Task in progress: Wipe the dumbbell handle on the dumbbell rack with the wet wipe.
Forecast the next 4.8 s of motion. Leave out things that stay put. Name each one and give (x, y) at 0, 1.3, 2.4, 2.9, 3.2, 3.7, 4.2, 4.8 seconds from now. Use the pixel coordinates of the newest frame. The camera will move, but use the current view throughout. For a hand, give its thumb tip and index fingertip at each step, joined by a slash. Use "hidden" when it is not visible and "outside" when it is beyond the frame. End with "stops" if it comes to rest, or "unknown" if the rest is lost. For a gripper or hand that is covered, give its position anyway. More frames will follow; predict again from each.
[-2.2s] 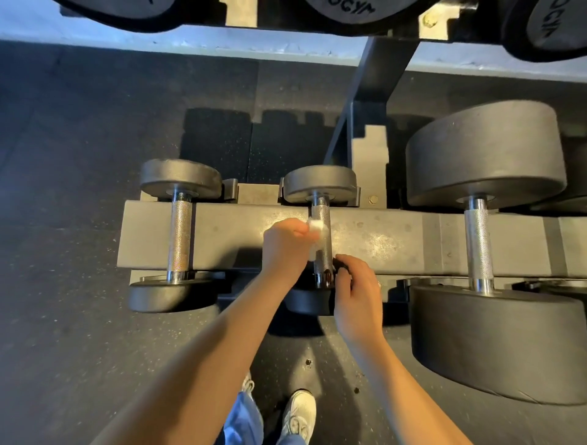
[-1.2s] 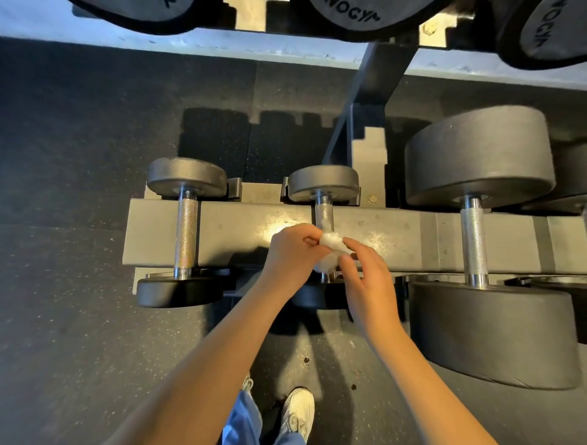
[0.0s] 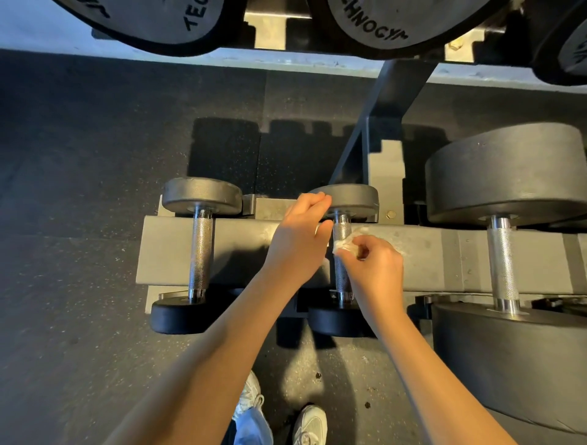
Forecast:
white wet wipe: (347, 246) (345, 227) (354, 264) (344, 283) (343, 242) (342, 225) (340, 285) (524, 240)
left hand: (323, 215)/(327, 187) (322, 217)/(326, 188) (318, 212)/(323, 190) (318, 212)/(324, 190) (318, 211)/(326, 190) (319, 213)/(326, 190) (326, 217)/(330, 191) (502, 204)/(507, 166)
right hand: (344, 246)/(352, 238) (351, 228)/(353, 222) (352, 273)/(358, 283) (351, 282)/(350, 277) (350, 240)/(350, 236) (348, 226)/(347, 227) (341, 281)/(349, 297) (527, 243)/(530, 244)

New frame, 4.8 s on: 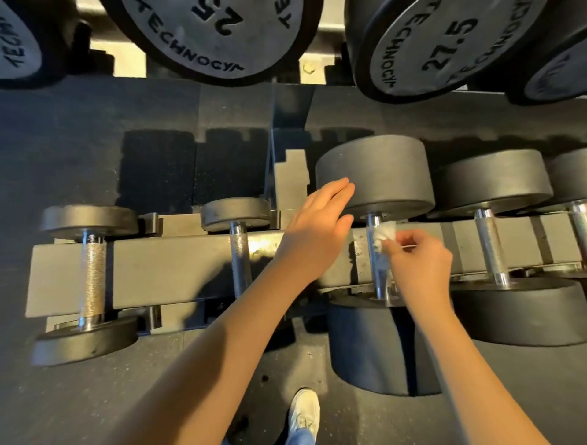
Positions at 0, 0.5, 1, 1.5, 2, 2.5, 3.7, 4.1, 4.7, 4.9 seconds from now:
white wet wipe: (384, 236) (382, 224) (385, 236) (384, 246) (384, 230) (380, 238) (383, 253) (370, 242) (374, 256) (369, 226)
left hand: (348, 208)/(353, 175) (357, 207)/(365, 176) (356, 208)/(363, 175) (356, 208)/(363, 175) (354, 209)/(362, 175) (354, 210)/(364, 175) (386, 243)/(389, 240) (369, 238)/(369, 251) (375, 245)/(376, 256) (369, 223)/(363, 236)
right hand: (386, 238)/(390, 238) (382, 225)/(381, 227) (385, 239)/(389, 244) (383, 255)/(390, 251) (394, 238)/(395, 250) (386, 239)/(384, 247) (398, 257)/(386, 250) (419, 261)/(412, 252) (420, 263)/(407, 264) (420, 263)/(406, 266)

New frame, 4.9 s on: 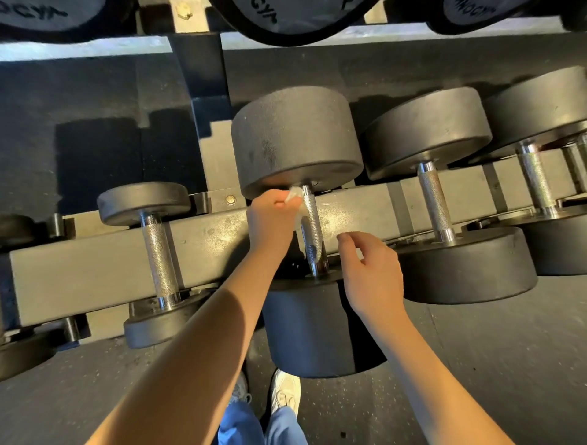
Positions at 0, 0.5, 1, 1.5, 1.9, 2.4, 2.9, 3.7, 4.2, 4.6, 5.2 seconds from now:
white wet wipe: (296, 199) (301, 209) (306, 259) (315, 220) (307, 202) (310, 213) (314, 259) outside outside outside outside
left hand: (295, 196)/(292, 211) (303, 207)/(301, 216) (314, 253)/(303, 259) (273, 184)/(282, 164) (270, 178)/(276, 147) (271, 178)/(274, 146) (274, 189)/(272, 147) outside outside outside outside
right hand: (345, 234)/(335, 238) (345, 244)/(332, 259) (341, 244)/(330, 237) (320, 225)/(318, 237) (317, 205)/(312, 210) (319, 219)/(317, 229) (323, 264)/(319, 259) outside outside outside outside

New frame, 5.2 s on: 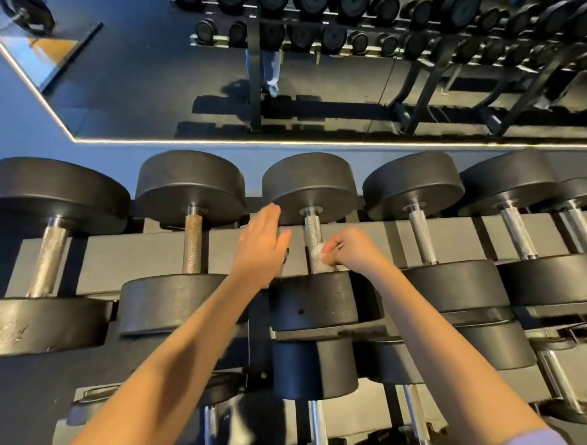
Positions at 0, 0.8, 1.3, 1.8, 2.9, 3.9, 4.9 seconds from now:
white wet wipe: (319, 254) (311, 220) (312, 222) (317, 242) (315, 245) (315, 224) (309, 219)
left hand: (285, 227)/(278, 207) (283, 206)/(274, 181) (283, 205)/(274, 181) (283, 206)/(274, 180) (283, 206)/(275, 181) (283, 207)/(274, 182) (307, 215)/(305, 217)
right hand: (325, 262)/(322, 256) (317, 219)/(317, 226) (319, 223)/(315, 222) (323, 243)/(324, 247) (327, 242)/(326, 246) (321, 228)/(321, 229) (342, 235)/(340, 230)

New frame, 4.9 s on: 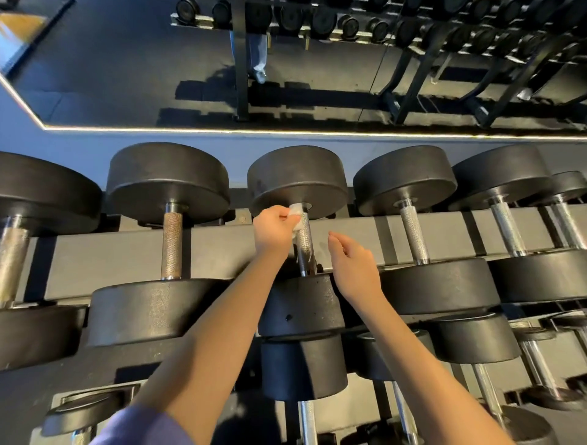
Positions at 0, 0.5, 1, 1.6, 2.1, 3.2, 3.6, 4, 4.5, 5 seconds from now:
white wet wipe: (297, 217) (299, 221) (299, 239) (305, 252) (309, 241) (405, 368) (404, 419) (396, 397) (405, 409) (407, 421)
left hand: (295, 212)/(294, 214) (299, 217)/(297, 225) (300, 240)/(296, 243) (305, 249)/(298, 249) (304, 245)/(308, 249) (408, 365)/(404, 363) (403, 419)/(409, 431) (395, 398)/(397, 398) (405, 408)/(409, 418) (408, 421)/(411, 429)
right hand: (332, 235)/(330, 228) (337, 232)/(327, 242) (337, 233)/(329, 248) (341, 237)/(332, 251) (343, 239)/(334, 251) (428, 374)/(420, 360) (447, 436)/(435, 429) (433, 434)/(424, 439) (433, 435)/(424, 429) (439, 437)/(426, 436)

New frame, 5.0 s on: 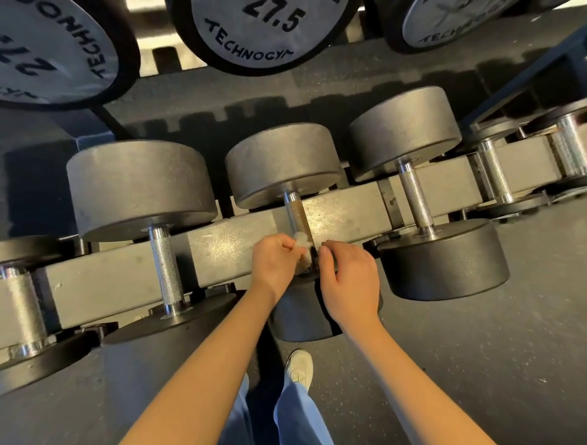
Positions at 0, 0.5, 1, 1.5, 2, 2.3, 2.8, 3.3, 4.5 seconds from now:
white wet wipe: (302, 246) (300, 252) (302, 230) (300, 207) (302, 220) (305, 229) (301, 216) (297, 213) (311, 124)
left hand: (305, 246)/(306, 252) (304, 253)/(300, 261) (266, 201)/(263, 184) (259, 193)/(254, 164) (259, 193)/(254, 163) (258, 192)/(253, 162) (258, 193)/(255, 163) (258, 192)/(254, 162) (177, 11)/(185, 4)
right hand: (325, 245)/(317, 252) (323, 251)/(314, 249) (307, 226)/(307, 221) (300, 199)/(301, 199) (305, 225)/(304, 226) (307, 230)/(308, 230) (304, 213)/(302, 211) (300, 211)/(299, 211) (315, 125)/(326, 108)

